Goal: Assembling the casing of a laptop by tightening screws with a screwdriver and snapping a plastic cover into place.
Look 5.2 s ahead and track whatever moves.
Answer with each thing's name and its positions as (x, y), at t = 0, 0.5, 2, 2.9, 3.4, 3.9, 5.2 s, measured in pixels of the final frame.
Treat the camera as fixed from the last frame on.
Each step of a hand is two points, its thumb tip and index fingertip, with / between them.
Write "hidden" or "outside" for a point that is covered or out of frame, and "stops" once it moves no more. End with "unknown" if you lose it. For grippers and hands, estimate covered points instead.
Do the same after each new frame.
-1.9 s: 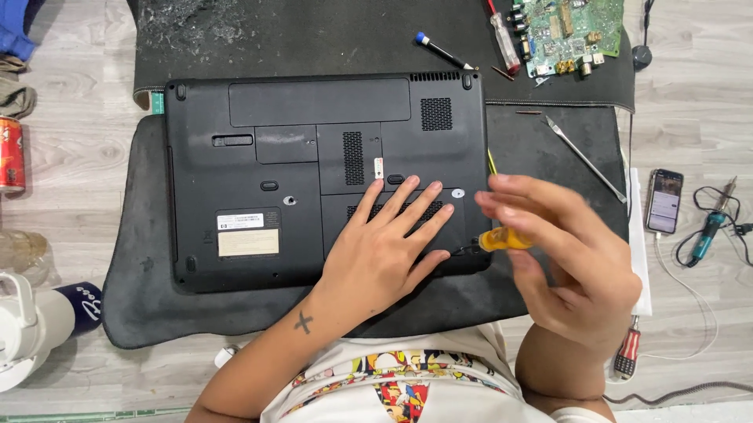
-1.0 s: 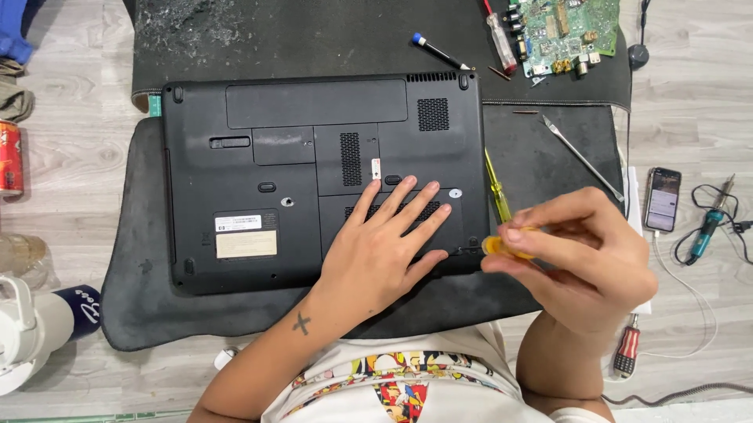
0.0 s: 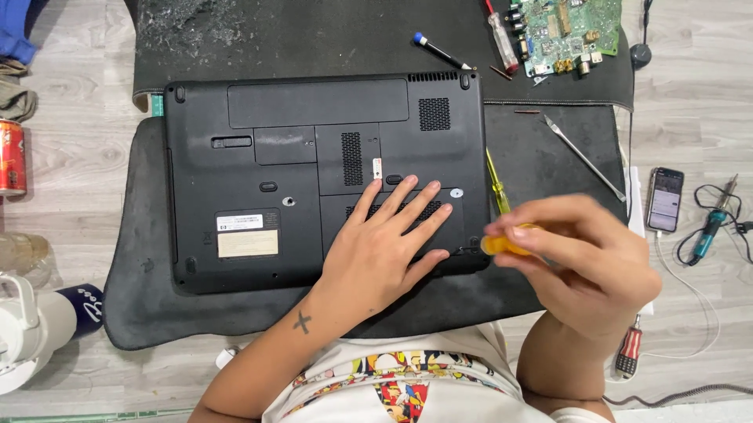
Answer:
orange-handled screwdriver: (495, 244) (505, 248) (509, 252) (506, 246) (500, 250) (507, 247) (493, 252)
left hand: (447, 252)/(447, 208) (446, 252)/(447, 208) (446, 252)/(446, 208) (446, 252)/(447, 208) (445, 254)/(447, 211) (515, 271)/(500, 237) (508, 273)/(504, 238)
right hand: (493, 251)/(511, 231) (499, 258)/(525, 228) (503, 272)/(536, 237) (533, 257)/(530, 227) (505, 257)/(531, 237) (496, 257)/(533, 234) (488, 270)/(503, 244)

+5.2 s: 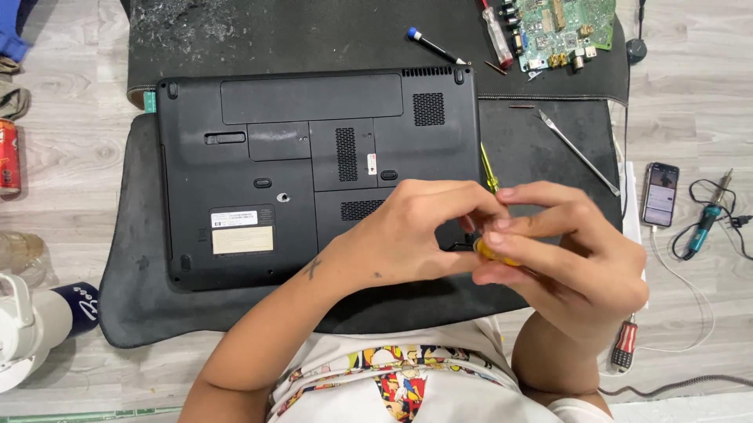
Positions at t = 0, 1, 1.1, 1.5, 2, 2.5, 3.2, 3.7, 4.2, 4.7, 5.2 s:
orange-handled screwdriver: (487, 248) (496, 256) (504, 261) (499, 248) (502, 243) (493, 247) (496, 245) (492, 236) (465, 264) (419, 299) (400, 303)
left hand: (502, 269)/(498, 234) (495, 268)/(516, 209) (485, 264)/(516, 204) (501, 260)/(502, 209) (499, 258)/(501, 190) (475, 252)/(503, 166) (391, 294)/(399, 250) (376, 290)/(396, 254) (360, 275)/(358, 253) (361, 274)/(369, 249) (359, 276)/(364, 245)
right hand: (483, 266)/(497, 240) (485, 276)/(503, 252) (503, 282)/(490, 255) (492, 268)/(508, 230) (517, 273)/(510, 232) (507, 263)/(503, 242) (494, 252)/(511, 231) (498, 236)/(509, 214) (441, 252)/(433, 226) (400, 283)/(395, 247) (386, 282)/(376, 251)

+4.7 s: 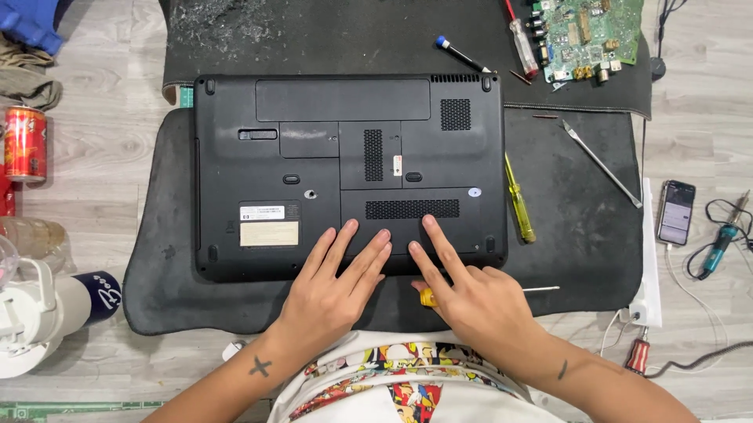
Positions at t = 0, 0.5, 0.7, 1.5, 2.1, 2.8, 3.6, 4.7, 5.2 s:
orange-handled screwdriver: (438, 297) (418, 300) (416, 301) (625, 267) (559, 238) (567, 220) (517, 241) stops
left hand: (380, 269)/(390, 245) (380, 271)/(385, 241) (380, 270)/(387, 241) (436, 269)/(412, 197) (473, 281)/(485, 208) (466, 279)/(485, 208) (460, 278)/(484, 209) (457, 271)/(472, 223) (440, 274)/(457, 246)
right hand: (418, 281)/(416, 245) (404, 279)/(396, 248) (403, 279)/(397, 246) (696, 275)/(630, 259) (612, 245)/(561, 238) (634, 216)/(577, 214) (541, 247)/(511, 241) (515, 252)/(532, 230) (544, 251)/(539, 235)

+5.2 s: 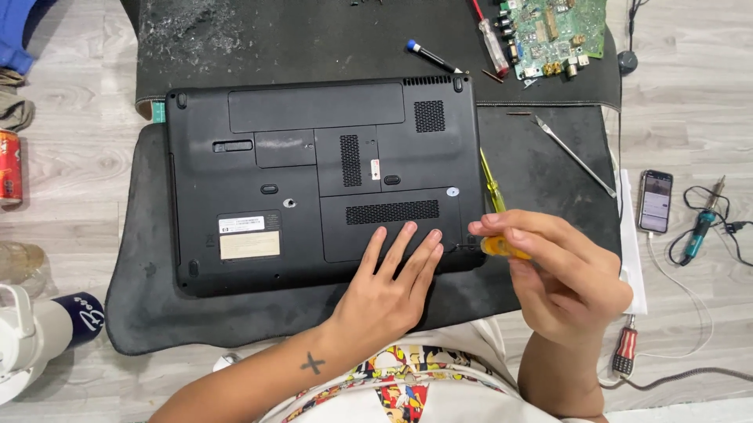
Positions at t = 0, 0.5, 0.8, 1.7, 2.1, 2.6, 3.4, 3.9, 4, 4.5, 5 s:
orange-handled screwdriver: (494, 246) (502, 244) (496, 241) (490, 244) (492, 245) (493, 243) (494, 249) (494, 252) (488, 258) (520, 253) (527, 187)
left hand: (423, 275)/(438, 246) (420, 277)/(445, 245) (448, 276)/(443, 211) (452, 272)/(450, 200) (452, 271)/(455, 203) (450, 273)/(464, 209) (449, 275)/(465, 211) (447, 274)/(463, 211) (448, 274)/(463, 210) (452, 274)/(462, 216) (452, 266)/(461, 241)
right hand: (519, 249)/(512, 234) (506, 243)/(521, 226) (516, 241)/(511, 220) (503, 245)/(514, 221) (493, 249)/(516, 232) (497, 256)/(513, 230) (473, 262)/(506, 237) (491, 252)/(505, 248) (479, 256)/(493, 256) (506, 256)/(525, 234) (517, 175)/(542, 161)

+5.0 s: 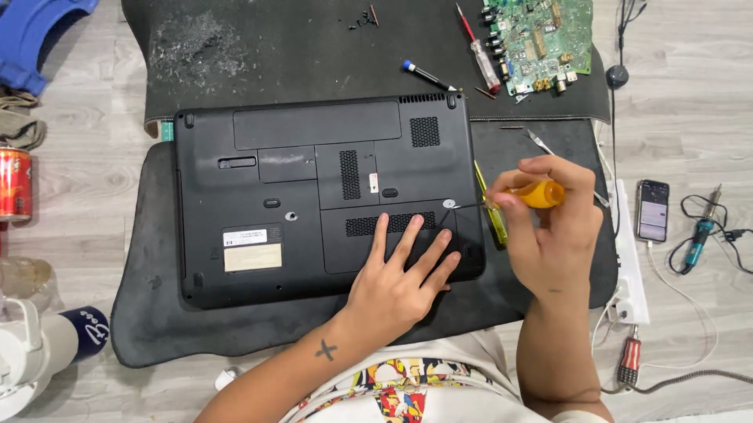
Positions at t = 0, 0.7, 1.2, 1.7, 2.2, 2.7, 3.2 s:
orange-handled screwdriver: (518, 197) (516, 185) (482, 189) (475, 182) (473, 189) (472, 189) (461, 197)
left hand: (452, 276)/(459, 251) (444, 278)/(453, 255) (460, 215)/(454, 192) (460, 204)/(459, 207) (459, 208)/(464, 208) (453, 206)/(453, 199) (458, 209)/(455, 207)
right hand: (508, 186)/(531, 173) (520, 170)/(541, 165) (492, 190)/(484, 162) (484, 177)/(476, 143) (488, 184)/(483, 156) (474, 185)/(480, 165) (475, 193)/(466, 170)

